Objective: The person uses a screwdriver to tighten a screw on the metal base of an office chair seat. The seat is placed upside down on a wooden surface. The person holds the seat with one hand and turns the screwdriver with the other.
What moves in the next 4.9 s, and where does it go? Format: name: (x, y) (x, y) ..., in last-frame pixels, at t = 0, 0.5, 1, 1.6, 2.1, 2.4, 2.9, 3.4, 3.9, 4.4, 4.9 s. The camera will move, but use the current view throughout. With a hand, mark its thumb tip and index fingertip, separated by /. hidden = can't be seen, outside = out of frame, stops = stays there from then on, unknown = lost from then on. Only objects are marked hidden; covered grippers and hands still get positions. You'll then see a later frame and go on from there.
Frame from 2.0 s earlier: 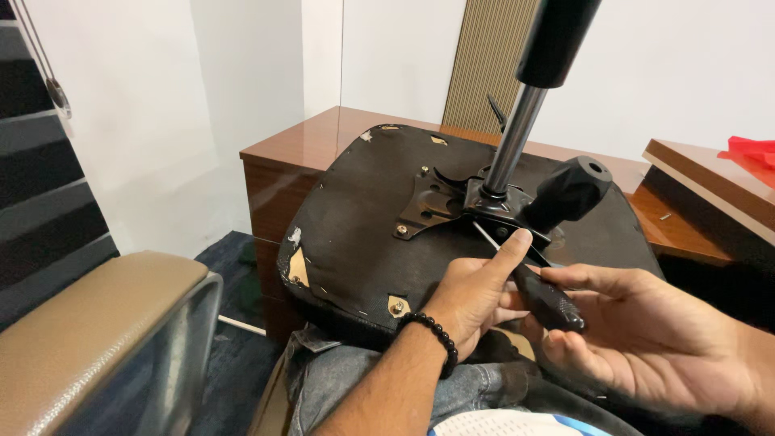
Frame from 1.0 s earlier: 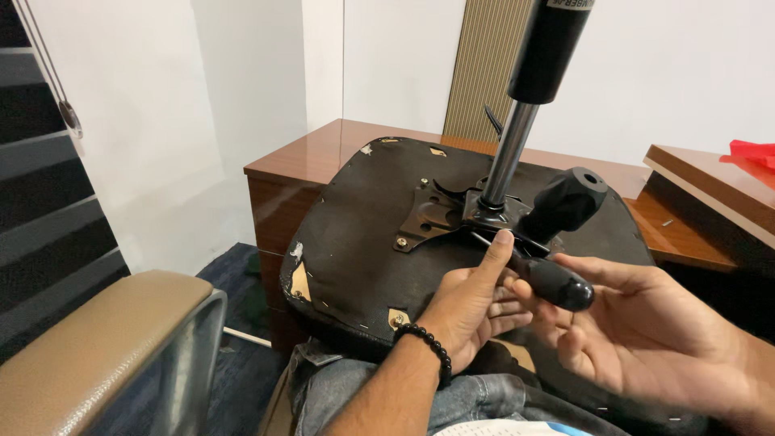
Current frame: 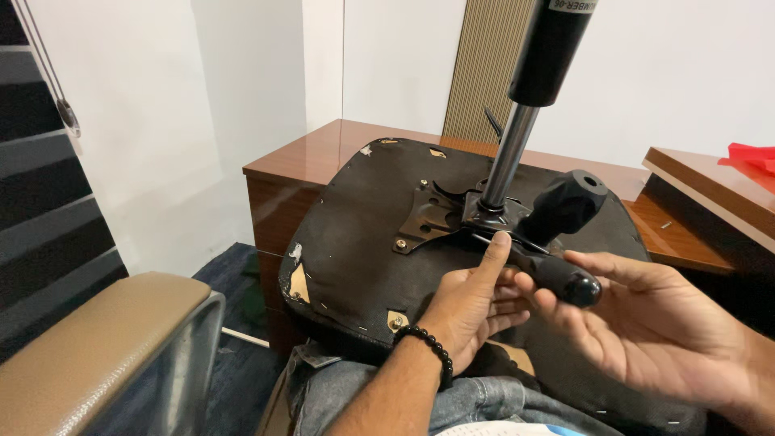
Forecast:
black-handled screwdriver: (541, 266) (548, 271) (546, 294) (544, 302) (545, 293) (544, 299) (536, 311) (534, 293) (540, 306) (543, 294) (541, 293)
left hand: (499, 235)/(515, 280) (504, 241)/(521, 272) (521, 253)/(534, 287) (515, 255)/(528, 289) (511, 250)/(523, 285) (510, 259)/(526, 281) (517, 251)/(534, 284) (518, 257)/(535, 287) (518, 254)/(527, 292) stops
right hand: (585, 261)/(540, 285) (574, 254)/(544, 289) (539, 271)/(540, 317) (547, 289)/(560, 339) (552, 276)/(555, 318) (550, 281)/(561, 324) (531, 289)/(550, 335) (524, 296)/(544, 341) (536, 282)/(550, 333) (558, 269)/(568, 331) (559, 277)/(547, 321)

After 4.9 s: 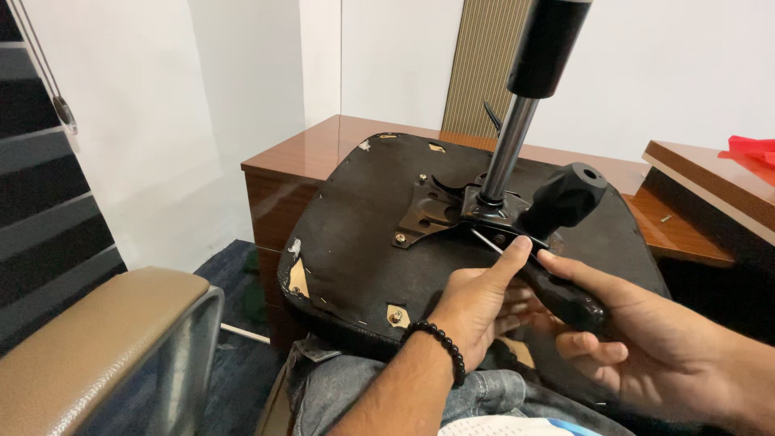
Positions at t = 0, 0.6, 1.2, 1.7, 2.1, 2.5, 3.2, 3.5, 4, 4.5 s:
black-handled screwdriver: (545, 285) (539, 282) (543, 300) (537, 286) (536, 288) (541, 298) (532, 288) (537, 291) stops
right hand: (563, 269)/(551, 313) (535, 283)/(557, 319) (538, 274)/(547, 336) (539, 302)/(554, 332) (536, 304)/(562, 325) (545, 281)/(548, 329) (542, 302)/(567, 342) (569, 279)/(547, 315) (564, 281)/(536, 311) (542, 270)/(542, 325)

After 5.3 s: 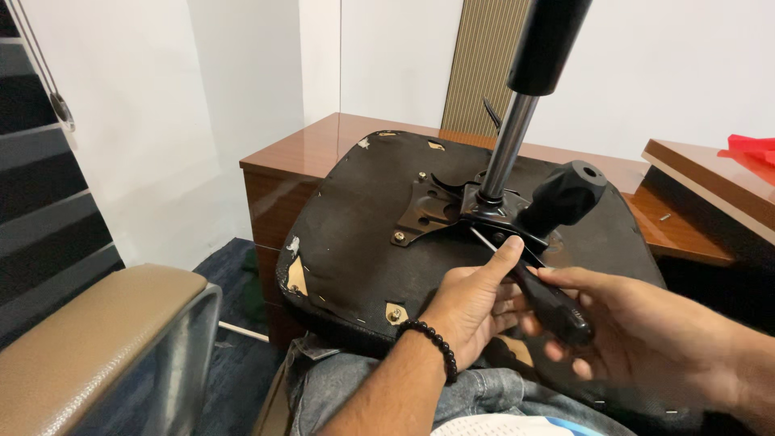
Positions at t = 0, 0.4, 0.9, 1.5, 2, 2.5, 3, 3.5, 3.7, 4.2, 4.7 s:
right hand: (553, 276)/(538, 326) (539, 274)/(529, 315) (549, 271)/(548, 319) (546, 274)/(536, 327) (534, 264)/(541, 332) (541, 269)/(531, 310) (540, 278)/(541, 334) (544, 278)/(534, 313) (566, 280)/(540, 310) (562, 278)/(538, 309) (541, 274)/(524, 314)

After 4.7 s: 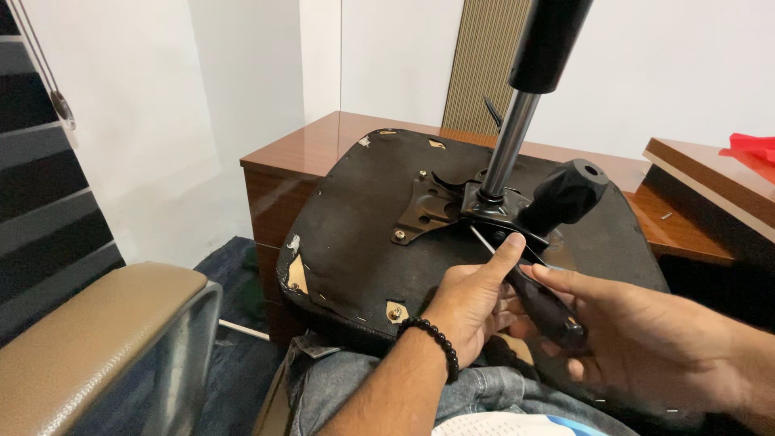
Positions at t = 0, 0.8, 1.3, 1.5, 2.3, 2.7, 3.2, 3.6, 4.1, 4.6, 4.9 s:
right hand: (541, 272)/(524, 313) (537, 273)/(510, 313) (567, 277)/(545, 308) (541, 274)/(545, 331) (550, 271)/(536, 323) (566, 277)/(547, 313) (563, 281)/(539, 313) (562, 279)/(535, 301) (557, 273)/(524, 307) (555, 274)/(541, 309) (533, 280)/(535, 337)

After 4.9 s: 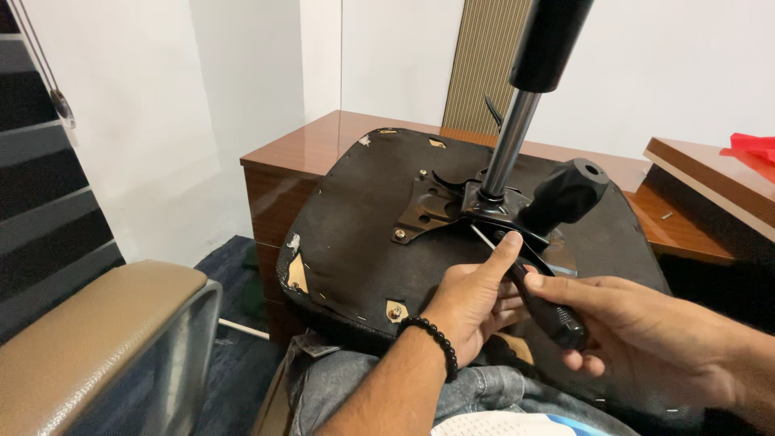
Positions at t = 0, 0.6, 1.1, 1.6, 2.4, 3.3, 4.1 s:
right hand: (534, 278)/(536, 335) (537, 279)/(529, 324) (555, 274)/(541, 322) (555, 271)/(528, 312) (532, 284)/(526, 335) (553, 268)/(545, 321) (549, 269)/(544, 307)

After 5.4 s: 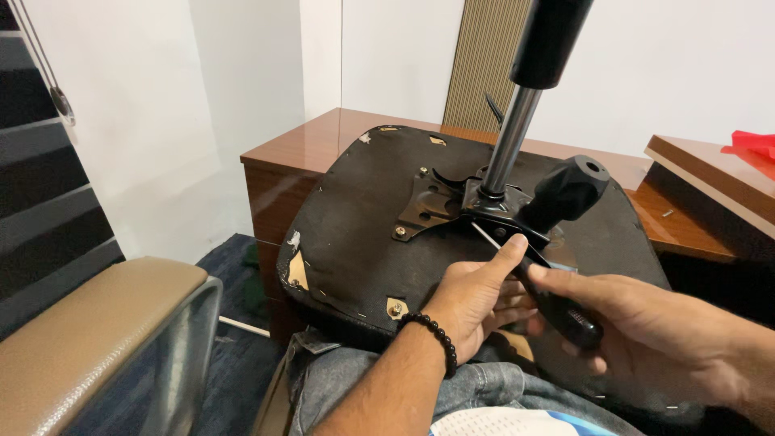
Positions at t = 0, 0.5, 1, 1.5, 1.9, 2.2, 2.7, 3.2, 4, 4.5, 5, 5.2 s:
right hand: (536, 269)/(539, 324) (547, 272)/(529, 324) (557, 276)/(541, 315) (545, 264)/(522, 305) (547, 276)/(533, 312) (529, 271)/(541, 322) (538, 279)/(531, 321) (540, 271)/(549, 333) (531, 272)/(532, 328) (537, 273)/(526, 319) (556, 271)/(532, 307) (559, 268)/(536, 308)

